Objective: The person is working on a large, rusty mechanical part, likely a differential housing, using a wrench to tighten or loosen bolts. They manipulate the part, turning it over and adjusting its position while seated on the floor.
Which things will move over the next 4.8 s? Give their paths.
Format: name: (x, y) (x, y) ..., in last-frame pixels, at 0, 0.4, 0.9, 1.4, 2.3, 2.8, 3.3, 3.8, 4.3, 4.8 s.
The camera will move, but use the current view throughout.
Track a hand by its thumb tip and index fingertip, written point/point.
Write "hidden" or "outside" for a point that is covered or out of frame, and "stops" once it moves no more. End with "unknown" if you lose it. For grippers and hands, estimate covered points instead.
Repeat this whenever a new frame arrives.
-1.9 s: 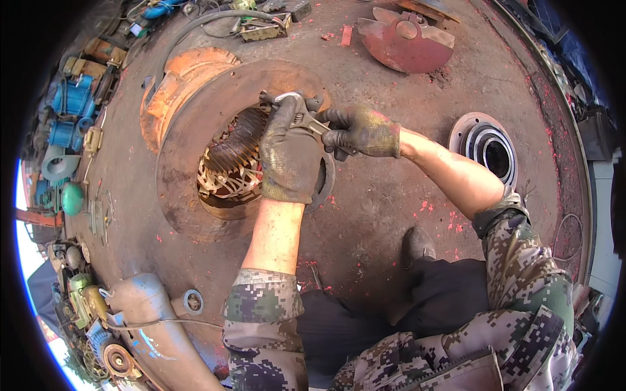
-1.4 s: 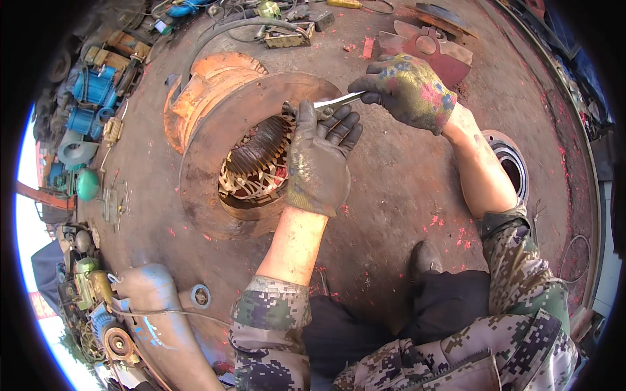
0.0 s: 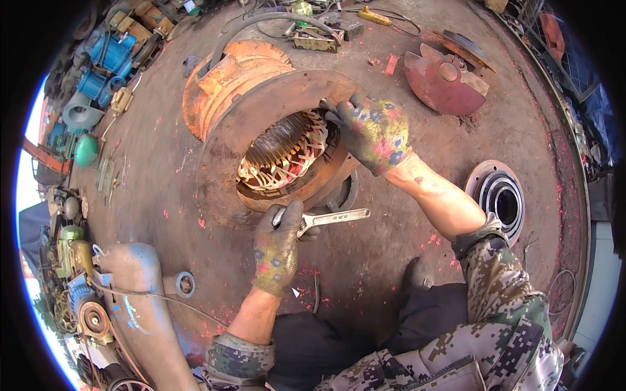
silver adjustable wrench: (323, 219) (341, 228) (342, 221) (348, 166) (355, 123) (360, 130) (366, 137) (386, 80) (312, 161) (378, 92)
left hand: (295, 201)/(304, 213) (338, 213)/(332, 223) (333, 207)/(328, 216) (347, 144)/(345, 148) (345, 123)/(344, 123) (275, 139)/(312, 136) (363, 129)/(361, 123) (370, 123)/(372, 115) (280, 134)/(329, 141) (316, 117)/(345, 127)
right hand: (340, 125)/(346, 114) (332, 117)/(352, 119) (327, 138)/(341, 119) (343, 174)/(333, 188) (369, 131)/(369, 128) (268, 105)/(272, 82) (356, 184)/(351, 147) (411, 68)/(386, 61) (304, 174)/(295, 172) (403, 72)/(398, 66)

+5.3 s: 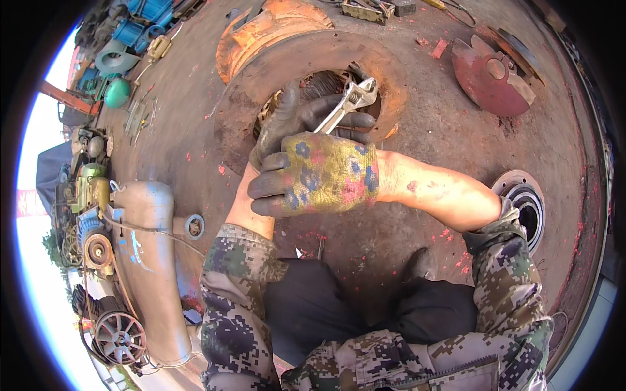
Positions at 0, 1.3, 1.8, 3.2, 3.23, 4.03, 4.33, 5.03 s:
silver adjustable wrench: (335, 115) (368, 113) (373, 143) (392, 130) (391, 129) (390, 144) (384, 145) (388, 131)
left hand: (286, 84)/(362, 106) (376, 106)/(382, 114) (386, 119)/(390, 126) (398, 131)/(406, 147) (399, 131)/(408, 148) (404, 149)/(407, 162) (397, 156)/(397, 163) (398, 137)/(398, 142)
right hand: (297, 200)/(266, 199) (369, 169)/(358, 164) (374, 66)/(363, 92) (374, 70)/(371, 88) (375, 69)/(367, 87) (378, 76)/(355, 95) (372, 81)/(354, 102) (399, 111)/(376, 124)

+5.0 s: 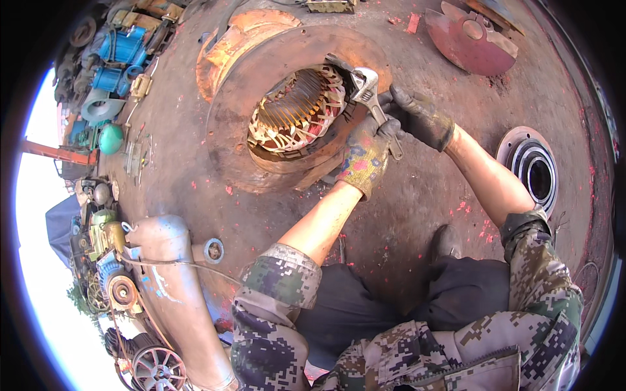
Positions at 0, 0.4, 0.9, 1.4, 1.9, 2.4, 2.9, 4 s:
silver adjustable wrench: (379, 114) (391, 65) (302, 113) (364, 107) (374, 113) (369, 78) (378, 67) (363, 199)
left hand: (391, 119)/(392, 124) (414, 60)/(420, 73) (278, 108)/(303, 111) (355, 86)/(360, 80) (352, 93)/(358, 84) (312, 57)/(330, 70) (306, 58)/(320, 66) (306, 55)/(316, 67)
right hand: (385, 91)/(365, 110) (442, 40)/(429, 45) (309, 143)/(298, 135) (382, 139)/(371, 133) (376, 127)/(370, 116) (405, 95)/(396, 88) (417, 88)/(403, 75) (380, 200)/(377, 192)

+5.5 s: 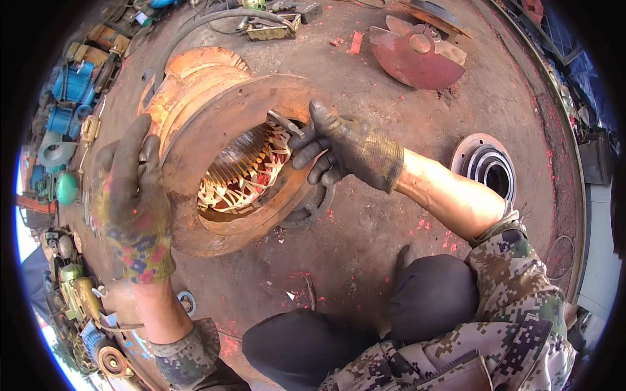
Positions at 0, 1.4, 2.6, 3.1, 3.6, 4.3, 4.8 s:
long dark threaded stud: (286, 123) hidden hidden hidden hidden (281, 144) (218, 220)
small steel nut: (144, 154) (177, 124) (162, 130) (168, 126) (172, 126) (177, 121) (173, 116)
left hand: (155, 148)/(147, 121) (183, 109)/(184, 106) (171, 115)/(172, 117) (177, 115)/(177, 114) (178, 113)/(180, 111) (184, 110)/(188, 113) (188, 108)/(190, 110)
right hand: (315, 105)/(299, 150) (284, 107)/(296, 118) (284, 142)/(280, 132) (274, 113)/(291, 131) (282, 120)/(295, 117) (271, 152)/(276, 150) (224, 231)/(227, 219)

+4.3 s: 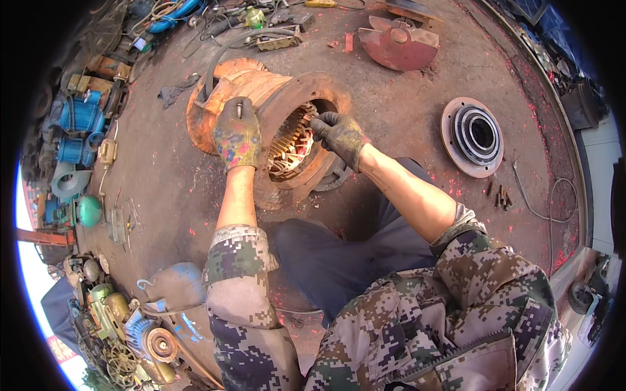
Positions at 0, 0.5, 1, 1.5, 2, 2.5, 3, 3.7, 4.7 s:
long dark threaded stud: (315, 119) (275, 178) (273, 172) (278, 167) (273, 169) (275, 172) (281, 170) (272, 171) (283, 169)
small steel nut: (240, 109) (236, 107) (238, 105) (246, 99) (244, 99) (242, 105) (249, 101) (235, 103) hidden
left hand: (247, 101)/(246, 104) (249, 99)/(247, 103) (249, 98)/(247, 101) (254, 94)/(252, 99) (254, 95)/(251, 98) (251, 98)/(251, 100) (257, 94)/(256, 99) (236, 98)/(234, 97) (243, 162)/(254, 160)
right hand: (310, 124)/(311, 125) (282, 184)/(281, 178) (280, 179)/(277, 174) (276, 174)/(286, 165) (272, 167)/(276, 177) (286, 187)/(286, 180) (285, 181)/(289, 171) (281, 176)/(285, 164) (314, 139)/(311, 131)

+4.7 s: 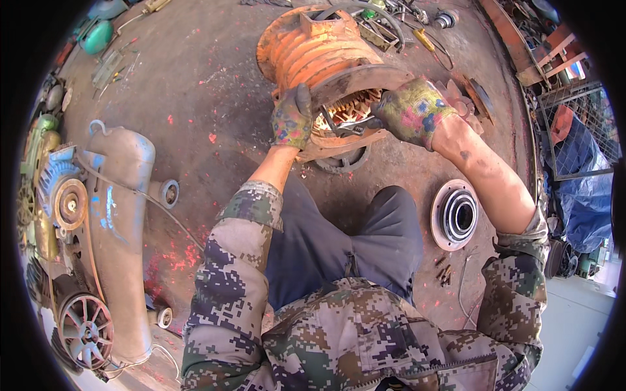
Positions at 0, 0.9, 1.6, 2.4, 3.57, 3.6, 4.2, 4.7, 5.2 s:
silver adjustable wrench: (367, 122) hidden hidden hidden (350, 152) (349, 152) (335, 149) (320, 147) (295, 150)
left hand: (304, 86)/(303, 95) (319, 88)/(317, 96) (319, 98)/(315, 96) (322, 94)/(318, 100) (305, 90)/(304, 100) (304, 90)/(303, 100) (295, 91)/(293, 101) (299, 89)/(295, 98) (235, 154)/(260, 149)
right hand: (384, 119)/(384, 112) (350, 96)/(341, 95) (332, 108)/(324, 105) (333, 105)/(328, 102) (343, 159)/(337, 159) (341, 158)/(335, 159) (332, 151)/(327, 151) (311, 148)/(306, 155) (291, 149)/(294, 155)

